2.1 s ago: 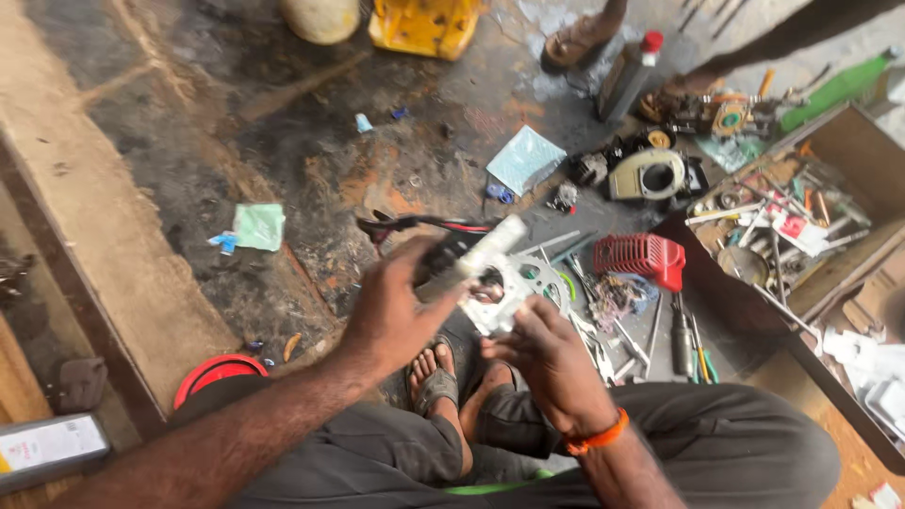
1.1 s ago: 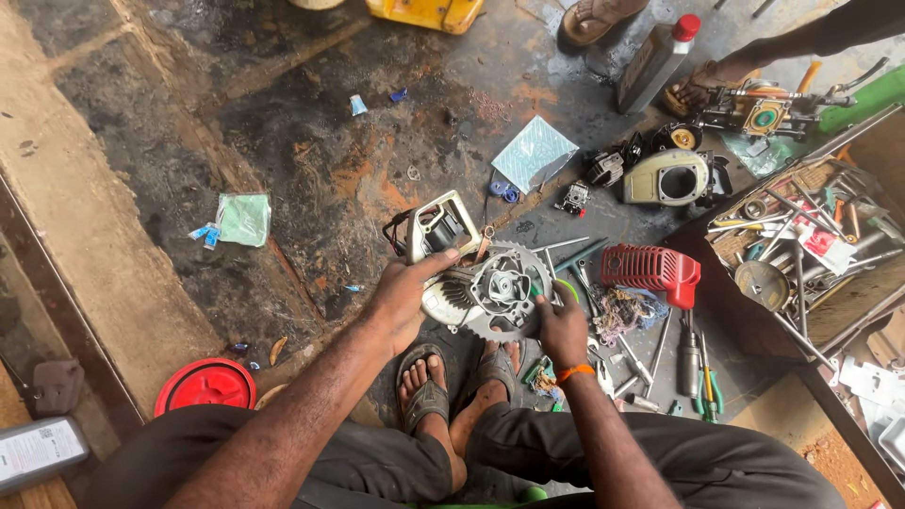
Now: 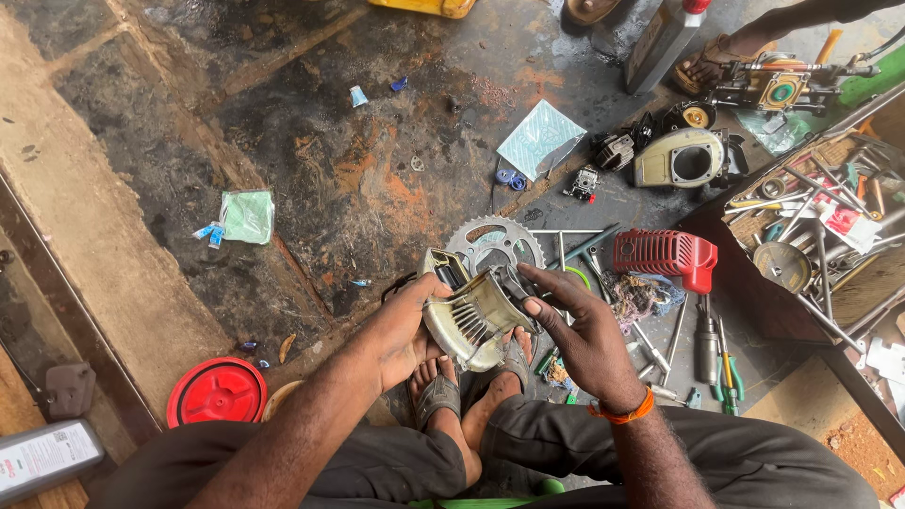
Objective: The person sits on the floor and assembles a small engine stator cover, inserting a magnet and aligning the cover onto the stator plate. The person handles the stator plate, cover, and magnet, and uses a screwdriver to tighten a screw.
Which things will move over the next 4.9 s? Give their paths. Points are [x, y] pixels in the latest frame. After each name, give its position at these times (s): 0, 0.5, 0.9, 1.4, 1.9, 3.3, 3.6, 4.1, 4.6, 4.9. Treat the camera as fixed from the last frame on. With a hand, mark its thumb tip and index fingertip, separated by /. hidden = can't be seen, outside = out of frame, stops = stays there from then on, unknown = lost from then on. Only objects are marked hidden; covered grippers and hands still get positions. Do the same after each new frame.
cream engine housing with wires: [467, 304] [459, 289] [472, 259] [491, 258] [466, 270] [485, 263] [489, 273] [494, 272] [487, 273] [488, 266]
small round metal starter pulley: [512, 290] [514, 285] [522, 281] [538, 289] [521, 277] hidden [521, 313] [514, 313] [506, 317] [515, 311]
left hand: [443, 290]/[459, 295] [446, 285]/[455, 283] [464, 279]/[460, 262] [471, 293]/[468, 254] [442, 272]/[451, 260] [470, 285]/[467, 250] [477, 290]/[466, 256] [488, 281]/[478, 258] [483, 280]/[471, 279] [477, 277]/[468, 276]
right hand: [526, 307]/[522, 270] [519, 308]/[518, 264] [517, 305]/[523, 263] [522, 313]/[535, 269] [531, 298]/[532, 261] [551, 282]/[525, 318] [539, 299]/[520, 329] [527, 301]/[508, 328] [517, 310]/[506, 323] [502, 323]/[512, 308]

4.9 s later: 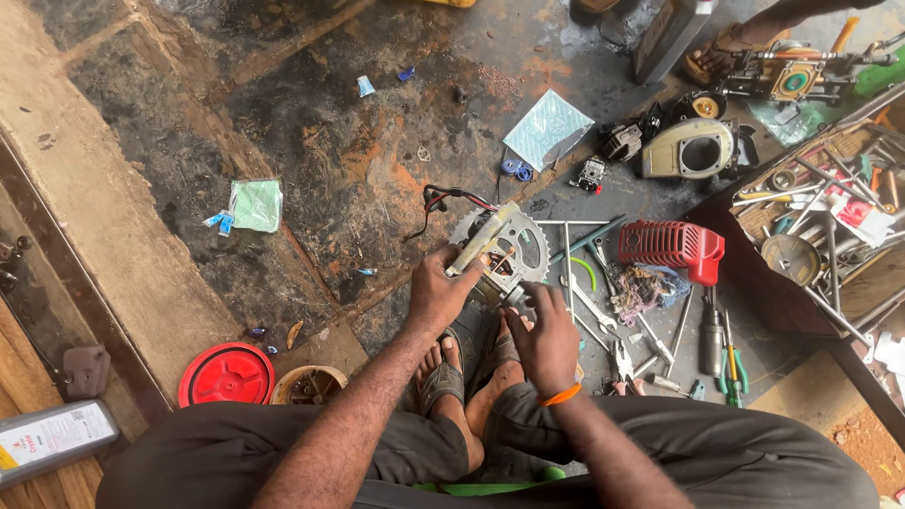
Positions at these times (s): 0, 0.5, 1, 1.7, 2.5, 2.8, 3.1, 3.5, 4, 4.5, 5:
right hand: [504, 310]/[515, 295] [506, 298]/[507, 307] [520, 288]/[507, 313] [503, 313]/[521, 292] [525, 286]/[500, 313] [506, 310]/[522, 295] [526, 288]/[497, 319] [526, 290]/[519, 300] [531, 289]/[515, 302] [524, 295]/[528, 281] [542, 279]/[516, 298]

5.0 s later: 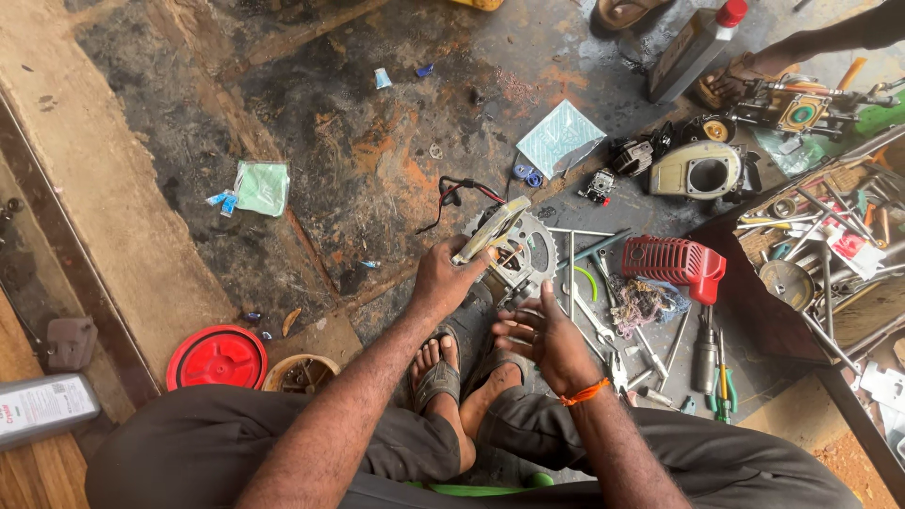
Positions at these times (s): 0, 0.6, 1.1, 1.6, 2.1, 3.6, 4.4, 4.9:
cream engine housing with wires: [498, 245] [487, 240] [429, 220] [452, 232] [504, 245] [551, 289] [537, 282] [522, 262]
small round metal starter pulley: [516, 298] [520, 318] [431, 337] [413, 343] [394, 348] stops
left hand: [486, 256]/[479, 250] [475, 251]/[473, 246] [415, 220]/[432, 220] [434, 234]/[450, 230] [491, 260]/[489, 269] [546, 323]/[541, 285] [524, 304]/[523, 278] [511, 273]/[500, 242]
right hand: [554, 284]/[524, 301] [512, 347]/[510, 307] [395, 370]/[391, 336] [498, 312]/[514, 303] [540, 304]/[554, 289] [566, 307]/[578, 283] [560, 289]/[575, 275] [527, 284]/[544, 269]

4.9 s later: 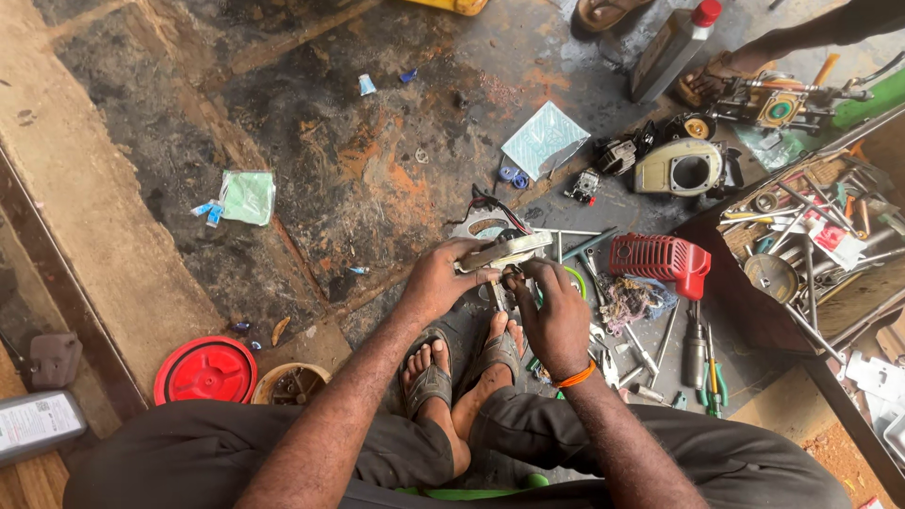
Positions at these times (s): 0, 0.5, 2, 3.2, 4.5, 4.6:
cream engine housing with wires: [506, 263] [515, 264] [506, 279] [505, 300] stops
left hand: [496, 275]/[485, 244] [499, 274]/[479, 248] [492, 282]/[471, 271] [486, 312]/[470, 276] stops
right hand: [511, 285]/[527, 270] [533, 286]/[535, 278] [529, 285]/[530, 286] [523, 314]/[526, 304] [527, 314]/[536, 307] [530, 320]/[538, 314]

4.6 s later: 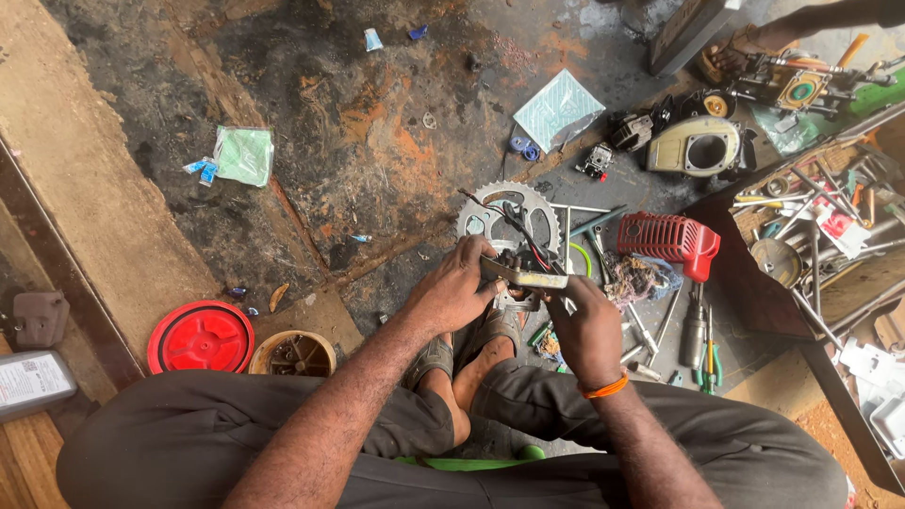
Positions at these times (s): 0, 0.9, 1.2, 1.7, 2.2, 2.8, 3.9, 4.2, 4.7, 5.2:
right hand: [546, 296]/[554, 289] [533, 302]/[544, 290] [528, 300]/[545, 288] [535, 296]/[551, 292] [527, 298]/[550, 291] [529, 303]/[544, 300] [536, 294]/[539, 298] stops

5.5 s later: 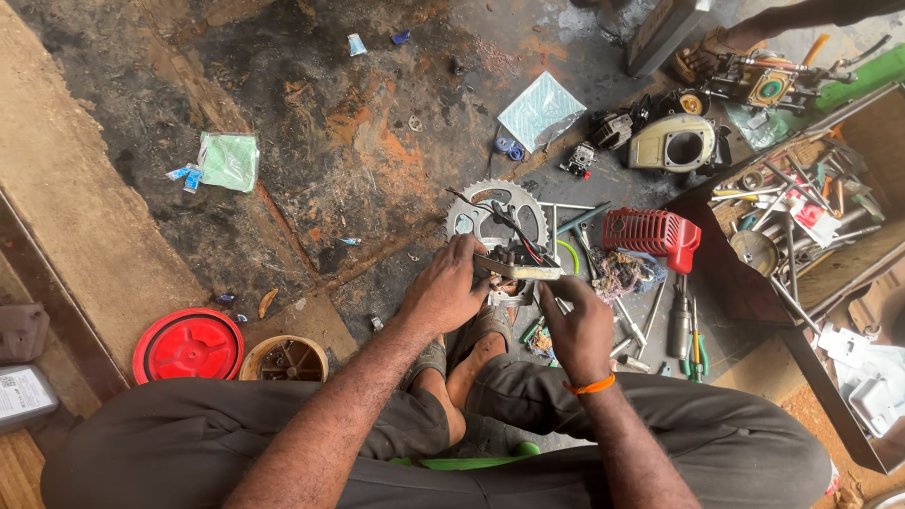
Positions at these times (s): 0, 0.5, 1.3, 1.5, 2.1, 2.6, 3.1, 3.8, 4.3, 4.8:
left hand: [485, 285]/[475, 250] [485, 285]/[476, 251] [486, 284]/[477, 251] [487, 285]/[477, 250] [485, 285]/[476, 250] [484, 282]/[475, 249] [485, 283]/[476, 250] [484, 291]/[465, 268] [484, 282]/[476, 274] [495, 292]/[497, 273]
right hand: [544, 289]/[550, 287] [538, 285]/[533, 286] [530, 285]/[536, 285] [534, 285]/[542, 284] [532, 287]/[536, 285] [529, 284]/[535, 283] [553, 282]/[549, 288] [522, 296]/[552, 264] [525, 284]/[544, 241] [512, 309]/[530, 289]

